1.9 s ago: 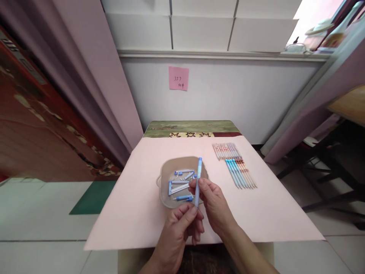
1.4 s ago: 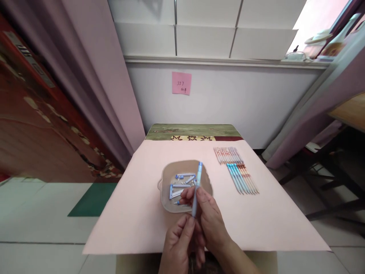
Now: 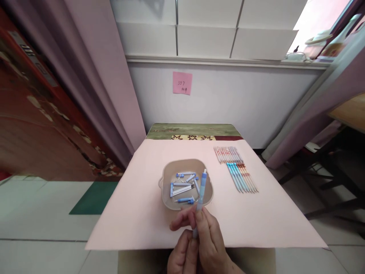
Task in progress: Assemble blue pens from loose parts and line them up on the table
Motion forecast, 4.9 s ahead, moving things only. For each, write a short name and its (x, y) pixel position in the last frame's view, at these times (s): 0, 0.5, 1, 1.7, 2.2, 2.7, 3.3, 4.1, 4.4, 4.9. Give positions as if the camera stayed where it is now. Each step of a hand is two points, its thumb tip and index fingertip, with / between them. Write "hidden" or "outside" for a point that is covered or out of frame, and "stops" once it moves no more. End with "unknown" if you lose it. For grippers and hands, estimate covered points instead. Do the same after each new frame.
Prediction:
light blue pen: (200, 201) (192, 193) (194, 198) (218, 229) (197, 226) (183, 180) (188, 166) (212, 177) (200, 184) (193, 184)
small blue pen cap: hidden hidden hidden hidden hidden hidden hidden (184, 169) (184, 163) (181, 162)
right hand: (200, 209)/(190, 229) (195, 194)/(179, 198) (197, 187)/(189, 190) (217, 224)/(210, 227) (197, 224)/(197, 232) (181, 185)/(186, 188) (189, 169)/(190, 174) (214, 177)/(211, 183) (201, 185)/(200, 191) (195, 187)/(196, 196)

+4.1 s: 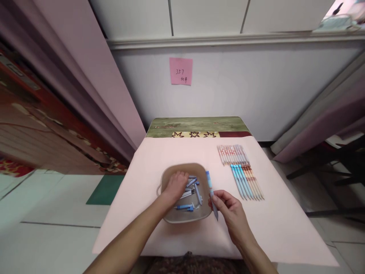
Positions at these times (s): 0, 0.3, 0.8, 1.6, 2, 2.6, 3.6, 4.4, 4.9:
light blue pen: (212, 195) (198, 204) (189, 205) (195, 202) (234, 181) (231, 176) (232, 185) stops
small blue pen cap: (184, 175) (182, 175) (176, 178) (186, 183) (231, 168) (228, 167) hidden hidden hidden
blue upper pen barrel: (171, 197) (171, 197) (171, 197) (171, 197) (171, 197) (171, 197) (171, 197) (171, 195) (173, 186)
thin white pen plunger: hidden hidden hidden hidden hidden hidden (155, 191) (151, 194) (165, 193)
left hand: (184, 181)/(189, 181) (182, 174)/(184, 171) (177, 180)/(177, 176) (189, 188)/(183, 180) (156, 186)/(153, 180) (153, 195)/(152, 192) (151, 197)/(148, 192) (151, 198)/(151, 193) (177, 192)/(176, 188)
right hand: (214, 197)/(211, 200) (199, 207)/(199, 210) (191, 210)/(194, 215) (198, 210)/(197, 208) (235, 188)/(237, 186) (235, 185)/(235, 185) (196, 190)/(195, 190) (173, 194)/(174, 199) (173, 185)/(178, 192)

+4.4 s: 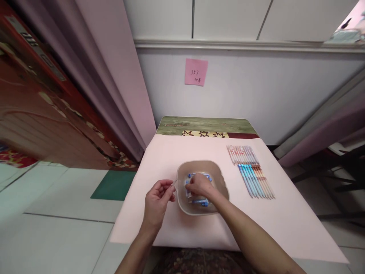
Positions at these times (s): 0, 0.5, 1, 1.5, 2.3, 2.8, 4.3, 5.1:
blue upper pen barrel: (186, 187) (194, 177) (189, 171) (193, 175) (192, 178) (193, 181) (169, 178) (179, 179)
thin white pen plunger: (174, 183) (187, 183) (201, 182) (204, 179) (199, 184) (201, 185) hidden hidden
left hand: (175, 186)/(173, 183) (200, 182)/(196, 179) (193, 172)/(188, 170) (190, 175)/(191, 173) (196, 181)/(195, 180) (191, 179)/(193, 179) (169, 177)/(170, 176) (179, 177)/(180, 178)
right hand: (189, 187)/(190, 192) (195, 176)/(199, 183) (202, 185)/(205, 190) (207, 183)/(206, 186) (203, 187)/(201, 186) (206, 184)/(207, 182) (192, 181)/(190, 182) (190, 181)/(191, 181)

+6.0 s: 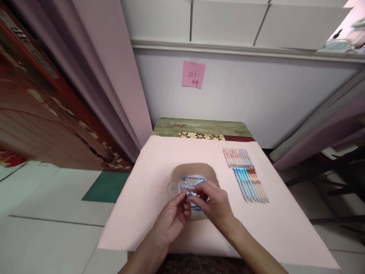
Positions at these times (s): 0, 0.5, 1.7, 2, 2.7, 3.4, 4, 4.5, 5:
blue upper pen barrel: (186, 192) (169, 183) (181, 192) (182, 191) (185, 195) (187, 192) (191, 193) (175, 182) (170, 183)
left hand: (185, 190)/(186, 191) (171, 184)/(172, 183) (181, 192)/(181, 193) (180, 191)/(185, 191) (183, 193)/(185, 191) (186, 193)/(186, 189) (189, 200)/(183, 186) (175, 183)/(169, 174) (166, 183)/(165, 181)
right hand: (193, 192)/(195, 193) (213, 180)/(210, 182) (184, 198)/(182, 190) (186, 196)/(186, 191) (187, 198)/(187, 194) (194, 194)/(192, 191) (194, 190)/(189, 191) (196, 194)/(193, 189) (200, 188)/(196, 189)

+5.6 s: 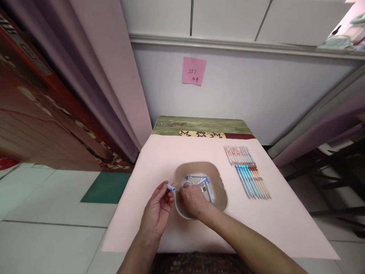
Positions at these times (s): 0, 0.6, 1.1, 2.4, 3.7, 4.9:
blue upper pen barrel: (171, 188) (181, 190) (184, 188) (189, 190) (185, 190) (175, 196)
left hand: (166, 188)/(167, 183) (179, 189)/(182, 185) (181, 189)/(183, 185) (187, 191)/(185, 187) (181, 191)/(184, 188) (173, 194)/(176, 194)
right hand: (185, 195)/(183, 197) (200, 181)/(200, 181) (200, 184)/(198, 182) (200, 194)/(198, 195) (211, 191)/(209, 184) (201, 196)/(202, 198)

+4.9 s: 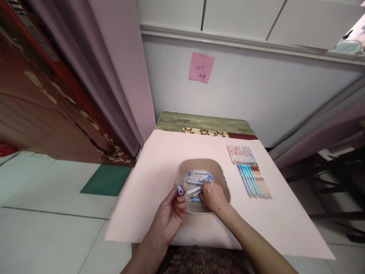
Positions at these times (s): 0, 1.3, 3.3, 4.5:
blue upper pen barrel: (180, 190) (201, 210) (177, 211) (184, 200)
gray-blue lower pen barrel: (216, 191) (216, 191) (211, 188) (213, 180)
left hand: (177, 188)/(181, 187) (198, 204)/(197, 203) (178, 213)/(179, 211) (186, 203)/(187, 200)
right hand: (203, 192)/(204, 194) (209, 219)/(205, 212) (212, 181)/(214, 180) (211, 185)/(207, 180)

